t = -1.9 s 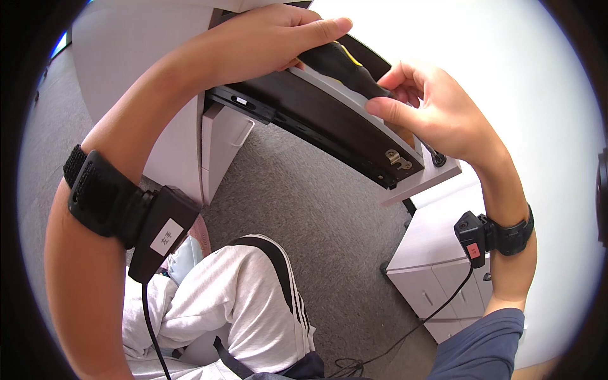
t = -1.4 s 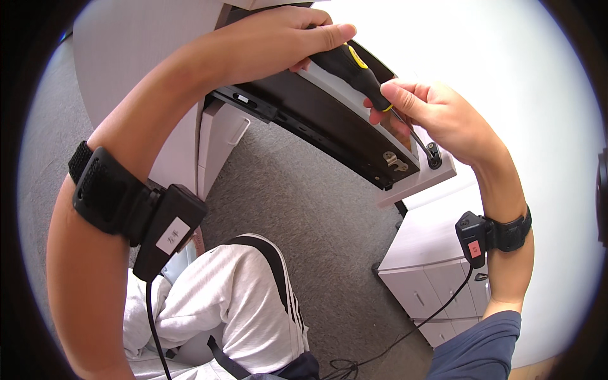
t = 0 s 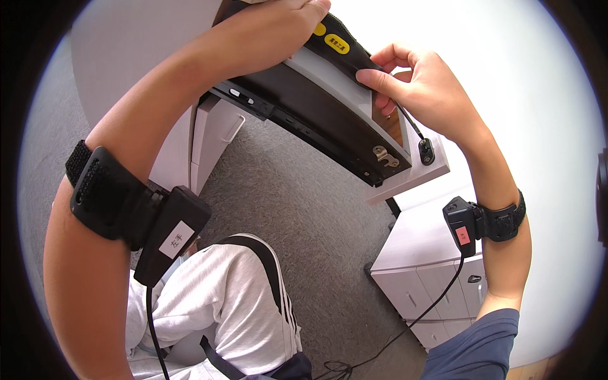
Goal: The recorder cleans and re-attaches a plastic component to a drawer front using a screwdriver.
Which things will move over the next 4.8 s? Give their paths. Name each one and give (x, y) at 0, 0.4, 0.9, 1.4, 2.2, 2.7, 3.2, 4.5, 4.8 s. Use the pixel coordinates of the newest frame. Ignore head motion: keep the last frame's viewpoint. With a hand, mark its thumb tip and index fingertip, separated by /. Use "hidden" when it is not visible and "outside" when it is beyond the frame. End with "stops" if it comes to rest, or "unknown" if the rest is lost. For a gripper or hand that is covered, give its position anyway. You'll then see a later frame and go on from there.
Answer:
black and yellow screwdriver: (357, 63) (356, 62) (354, 62) (358, 73) (353, 78) (355, 78) (358, 78) (367, 85) (365, 80)
left hand: (304, 21)/(307, 8) (308, 20)/(304, 15) (312, 17)/(304, 13) (334, 20)/(306, 37) (335, 20)/(297, 51) (333, 32)/(300, 49) (348, 32)/(301, 53) (361, 41)/(317, 54) (354, 58)/(327, 47)
right hand: (359, 78)/(369, 73) (356, 79)/(365, 74) (358, 80)/(367, 75) (362, 64)/(358, 100) (357, 89)/(361, 100) (359, 83)/(366, 104) (363, 96)/(376, 100) (370, 71)/(365, 97) (368, 88)/(366, 101)

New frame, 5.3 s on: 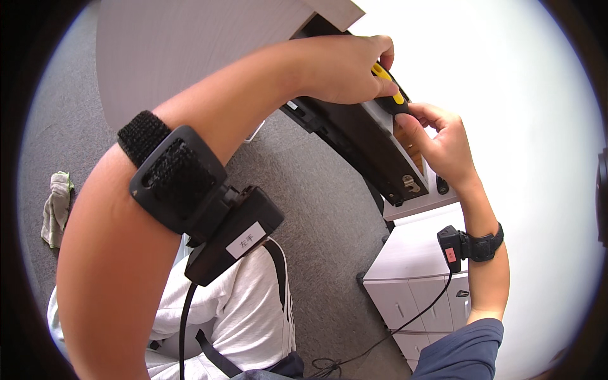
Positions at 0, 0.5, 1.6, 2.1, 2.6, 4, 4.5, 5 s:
black and yellow screwdriver: (399, 104) (525, 149) (294, 312) (324, 278) (308, 302) (307, 304) (420, 253) (431, 241)
small black screw: hidden hidden (121, 177) (161, 163) (429, 159) (435, 167) (435, 168) (433, 173)
left hand: (395, 92)/(373, 67) (393, 92)/(367, 86) (119, 183)/(121, 178) (171, 171)/(181, 177) (429, 154)/(420, 151) (423, 161)/(418, 163) (426, 167)/(420, 165) (416, 170)/(419, 166)
right hand: (398, 117)/(399, 116) (515, 153)/(503, 165) (288, 332)/(295, 330) (310, 287)/(315, 294) (298, 306)/(302, 312) (298, 309)/(302, 316) (402, 242)/(398, 234) (407, 209)/(439, 193)

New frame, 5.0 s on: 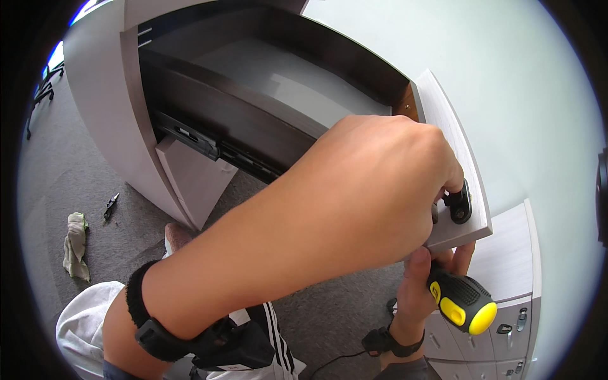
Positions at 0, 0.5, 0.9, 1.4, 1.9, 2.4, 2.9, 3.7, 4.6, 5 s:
black and yellow screwdriver: (451, 293) (449, 294) (457, 297) (458, 299) (446, 299) (447, 293) (436, 288) (436, 297) (498, 258) (472, 279)
left hand: (419, 198)/(425, 189) (419, 195)/(421, 184) (406, 233)/(413, 202) (373, 258)/(388, 219) (408, 237)/(415, 209) (411, 232)/(424, 205) (415, 197)/(424, 185) (410, 251)/(435, 202) (496, 232)/(489, 200) (454, 234)/(461, 202)
right hand: (415, 251)/(466, 218) (401, 250)/(463, 218) (397, 254)/(456, 225) (393, 252)/(457, 223) (394, 249)/(460, 223) (392, 245)/(464, 224) (389, 246)/(455, 212) (386, 249)/(455, 217) (415, 243)/(476, 223) (412, 239)/(470, 218)

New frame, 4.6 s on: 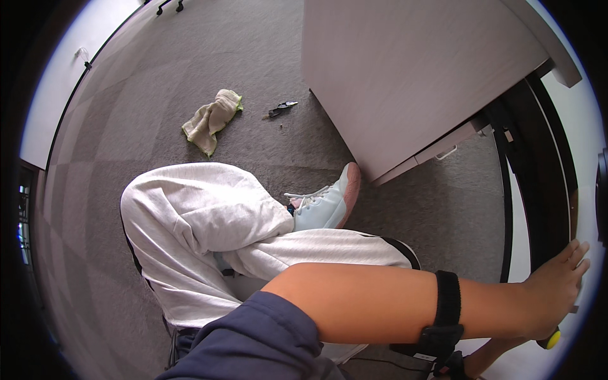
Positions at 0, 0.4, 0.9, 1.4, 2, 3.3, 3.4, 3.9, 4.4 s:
black and yellow screwdriver: (548, 338) (529, 342) (512, 318) (515, 308) (512, 309) (512, 310) (513, 311) (513, 327) (515, 325)
left hand: (562, 315)/(569, 293) (553, 295)/(563, 279) (537, 275)/(563, 262) (551, 265)/(564, 256) (573, 242)/(578, 241) (559, 280)/(567, 255) (558, 276)/(567, 254) stops
right hand: (523, 292)/(551, 306) (525, 288)/(551, 301) (518, 277)/(559, 282) (518, 278)/(564, 273) (517, 279)/(562, 274) (517, 281)/(560, 282) (516, 283)/(560, 284) (521, 291)/(558, 283) (522, 288)/(561, 281)

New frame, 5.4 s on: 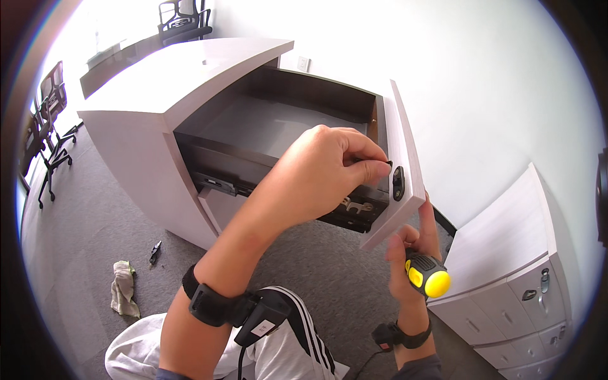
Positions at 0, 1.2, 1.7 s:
small black screw: (389, 163) (394, 180) (392, 180)
left hand: (377, 171)/(375, 164) (384, 182)/(379, 178) (379, 186)/(378, 177)

